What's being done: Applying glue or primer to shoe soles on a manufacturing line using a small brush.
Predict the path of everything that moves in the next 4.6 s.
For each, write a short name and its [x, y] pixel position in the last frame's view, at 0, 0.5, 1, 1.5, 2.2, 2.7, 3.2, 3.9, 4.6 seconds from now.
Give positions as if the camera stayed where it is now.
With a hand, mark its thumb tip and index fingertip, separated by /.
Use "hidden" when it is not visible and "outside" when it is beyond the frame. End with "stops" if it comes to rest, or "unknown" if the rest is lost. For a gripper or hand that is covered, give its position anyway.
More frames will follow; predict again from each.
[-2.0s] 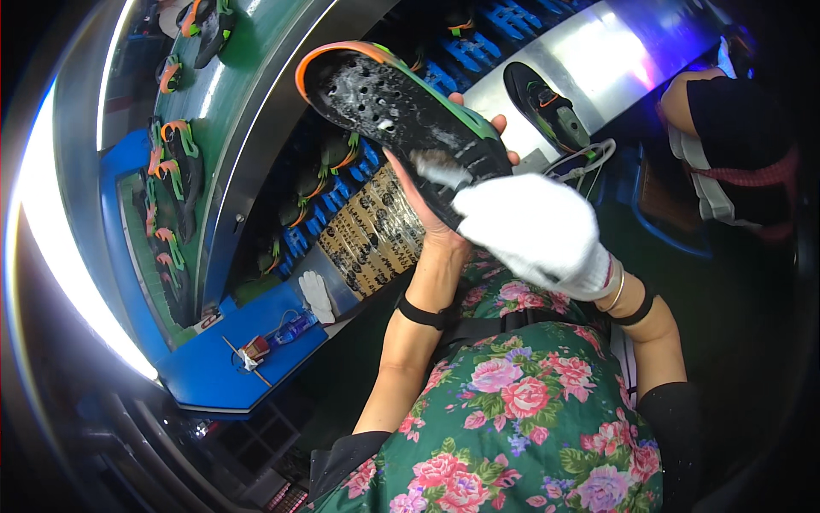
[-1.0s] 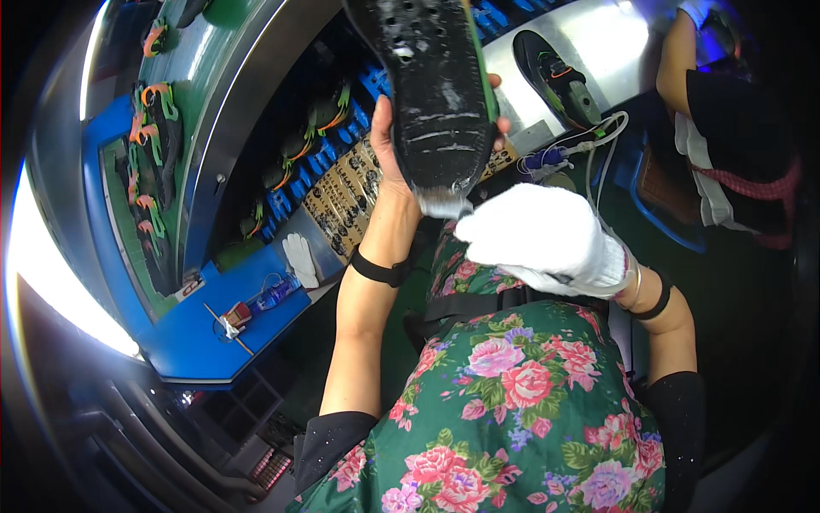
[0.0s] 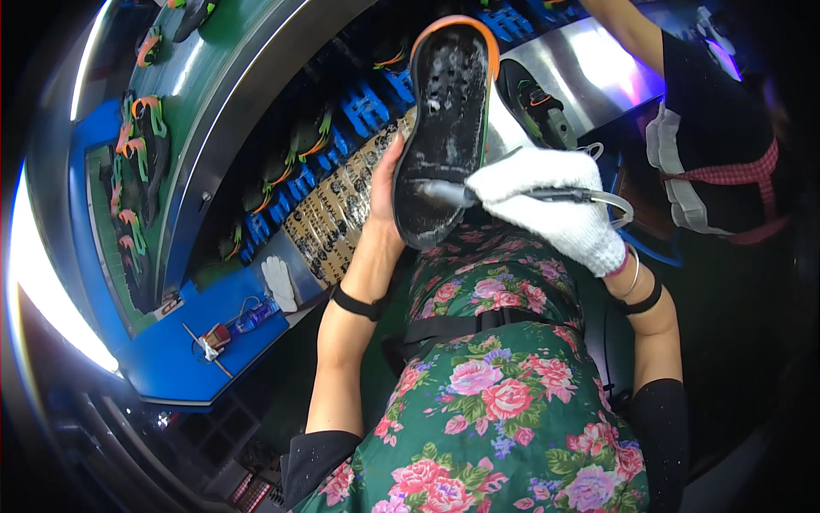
small glue brush with feed tube: [471, 195] [462, 132] [492, 240] [450, 198] [467, 193] [510, 180] [523, 176] [507, 163] [483, 158]
black shoe sole with orange and green trim: [445, 132] [440, 145] [339, 144] hidden hidden hidden hidden hidden hidden
left hand: [394, 131]/[447, 122] [386, 143]/[445, 128] [290, 204]/[369, 124] [151, 146]/[175, 88] [229, 27]/[219, 20] outside unknown
right hand: [495, 203]/[489, 192] [487, 182]/[463, 166] [515, 240]/[513, 227] [462, 199]/[450, 184] [479, 198]/[468, 183] [518, 188]/[510, 172] [525, 185]/[522, 174] [515, 169]/[510, 154] [490, 161]/[483, 149]

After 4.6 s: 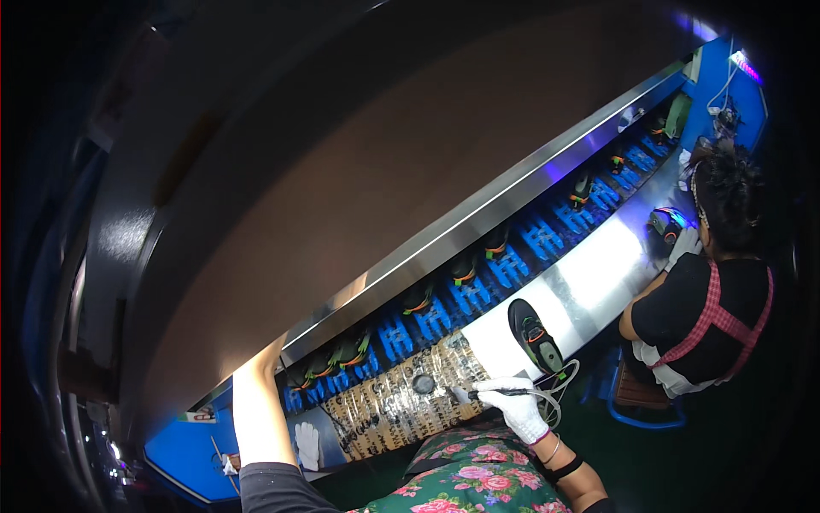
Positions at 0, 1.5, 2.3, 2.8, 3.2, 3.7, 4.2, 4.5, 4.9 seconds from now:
small glue brush with feed tube: [479, 394] [446, 411] [455, 404] [441, 408] [453, 391] [438, 396] [454, 396] [456, 406] [459, 409]
black shoe sole with orange and green trim: hidden [440, 439] [450, 421] [457, 407] [457, 406] [449, 377] [439, 386] [440, 382] [427, 368]
left hand: [374, 203]/[377, 181] [406, 382]/[424, 385] [407, 406]/[456, 399] [418, 408]/[468, 389] [418, 402]/[462, 380] [410, 395]/[455, 378] [396, 384]/[453, 376] [390, 378]/[465, 374] [375, 375]/[453, 361]
right hand: [484, 396]/[480, 387] [463, 412]/[454, 401] [476, 418]/[468, 411] [468, 437]/[457, 423] [474, 424]/[465, 408] [459, 431]/[443, 421] [473, 424]/[462, 413] [478, 430]/[466, 423] [473, 439]/[463, 430]

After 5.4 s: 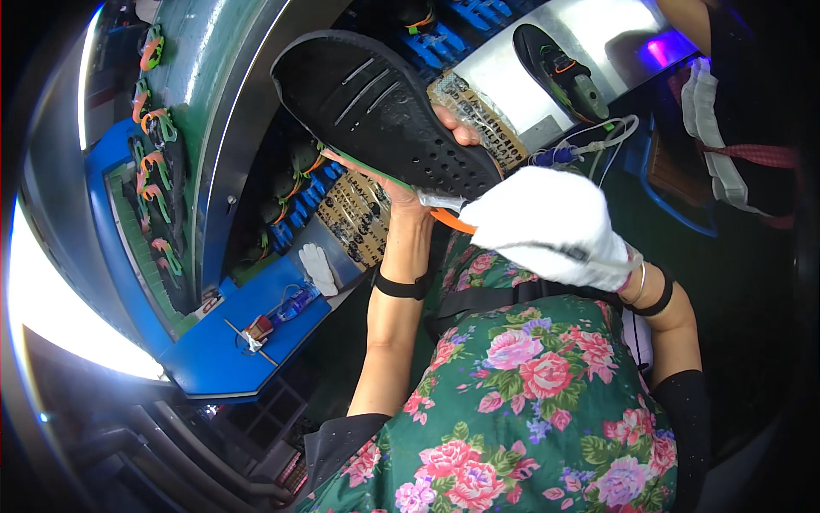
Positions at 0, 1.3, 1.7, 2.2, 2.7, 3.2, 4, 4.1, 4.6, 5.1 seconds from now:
small glue brush with feed tube: [456, 204] [485, 204] [498, 192] [502, 197] [504, 207] [508, 211] [523, 212] [517, 181] [495, 210] [511, 150]
black shoe sole with orange and green trim: [384, 126] [383, 113] [395, 115] [393, 110] [408, 89] [409, 81] [442, 86] [444, 90] [497, 112] [464, 121]
left hand: [322, 162]/[439, 111] [310, 165]/[433, 97] [316, 165]/[441, 103] [313, 137]/[450, 107] [300, 123]/[461, 90] [311, 116]/[461, 81] [326, 96]/[463, 44] [327, 99]/[467, 44] [419, 65]/[511, 84] [429, 110]/[470, 108]
right hand: [502, 242]/[486, 230] [523, 241]/[513, 232] [532, 223]/[529, 217] [535, 237]/[530, 232] [534, 259]/[519, 251] [536, 257]/[525, 251] [551, 229]/[550, 220] [549, 218]/[549, 212] [535, 255]/[514, 253] [535, 156]/[528, 145]

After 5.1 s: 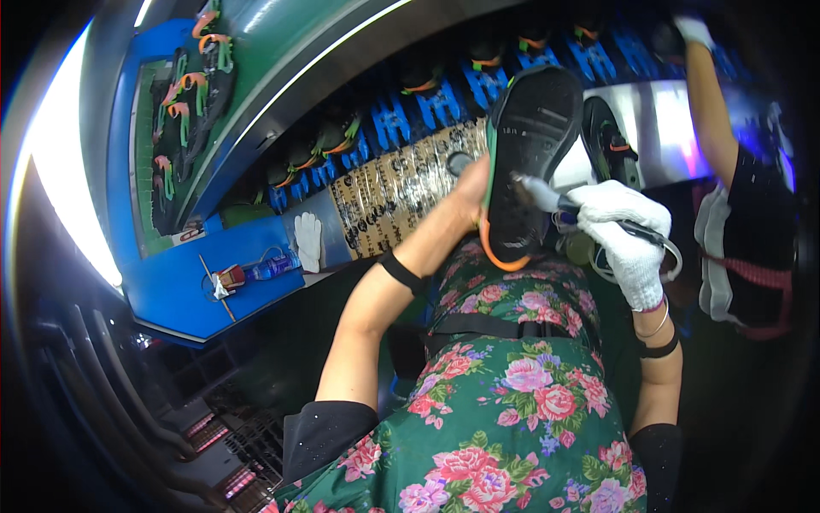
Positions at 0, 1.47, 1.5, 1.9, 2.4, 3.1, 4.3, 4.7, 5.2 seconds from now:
small glue brush with feed tube: [566, 205] [572, 140] [568, 143] [542, 167] [538, 183] [543, 202] [525, 260] [525, 254] [556, 184]
black shoe sole with orange and green trim: [525, 160] [536, 175] [533, 173] [537, 151] [506, 137] [493, 125] [549, 146] [578, 153] [539, 132]
left hand: [499, 137]/[536, 152] [499, 168]/[560, 172] [500, 167]/[559, 172] [493, 146]/[566, 144] [463, 137]/[539, 120] [449, 125]/[532, 103] [487, 120]/[573, 133] [523, 130]/[564, 142] [492, 120]/[554, 126]
right hand: [584, 218]/[583, 208] [578, 227]/[564, 189] [579, 226]/[564, 185] [558, 225]/[544, 210] [558, 218]/[557, 214] [553, 258]/[548, 243] [544, 310]/[530, 299] [546, 307]/[530, 293] [579, 207]/[577, 198]

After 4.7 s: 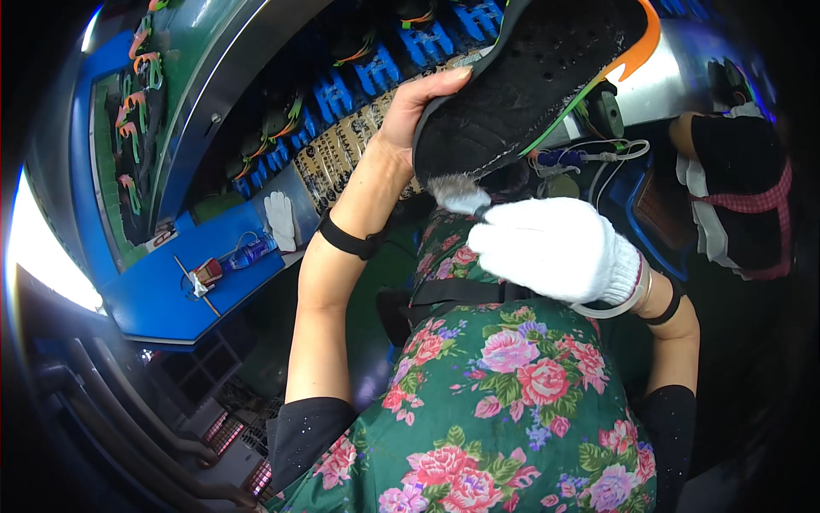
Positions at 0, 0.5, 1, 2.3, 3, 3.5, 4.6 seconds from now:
small glue brush with feed tube: [477, 206] [500, 121] [569, 125] [608, 143] [530, 124] [523, 36] [487, 115]
black shoe sole with orange and green trim: [525, 83] [481, 71] [332, 64] outside stops
black shoe sole with orange and green trim: hidden hidden hidden [340, 106] [478, 163] [499, 130] [468, 93]
left hand: [453, 68]/[507, 74] [424, 66]/[497, 61] [237, 172]/[372, 45] [242, 44]/[254, 30] [408, 122]/[513, 136] [419, 105]/[506, 85] [438, 108]/[479, 81]
right hand: [511, 264]/[487, 251] [533, 143]/[526, 133] [591, 143]/[591, 130] [620, 159]/[621, 153] [554, 158]/[544, 127] [543, 131]/[520, 92] [523, 184]/[507, 158]

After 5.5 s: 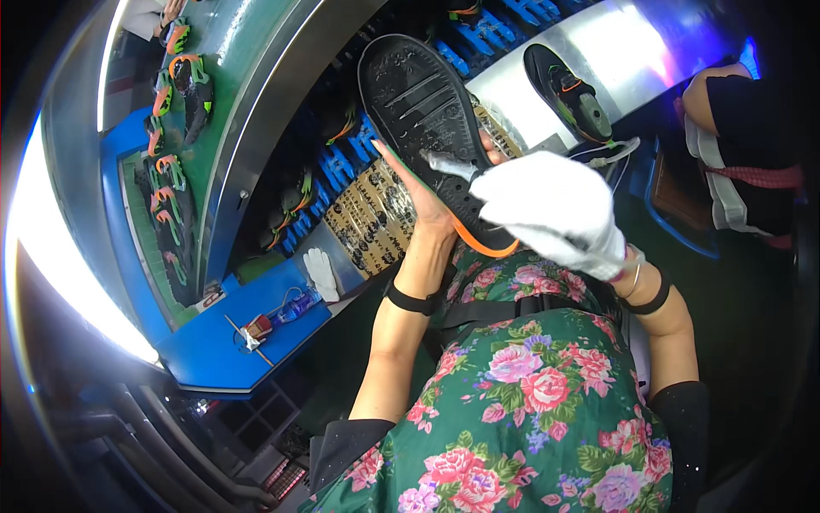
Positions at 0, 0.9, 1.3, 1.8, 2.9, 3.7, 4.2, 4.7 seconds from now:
small glue brush with feed tube: [469, 172] [480, 208] [495, 203] [499, 198] [513, 205] [506, 233] [499, 224] [516, 196]
black shoe sole with orange and green trim: [433, 141] [404, 134] [413, 127] [415, 114] [419, 98] [461, 113] [517, 136] [468, 151]
left hand: [365, 152]/[467, 123] [331, 161]/[437, 111] [332, 151]/[442, 103] [342, 138]/[438, 82] [327, 126]/[456, 78] [359, 101]/[494, 92] [446, 87]/[518, 107] [428, 115]/[492, 135]
right hand: [508, 224]/[490, 211] [512, 241]/[507, 227] [524, 240]/[521, 229] [524, 237]/[519, 224] [541, 239]/[537, 229] [542, 257]/[534, 246] [537, 268]/[516, 263] [537, 209]/[533, 196]

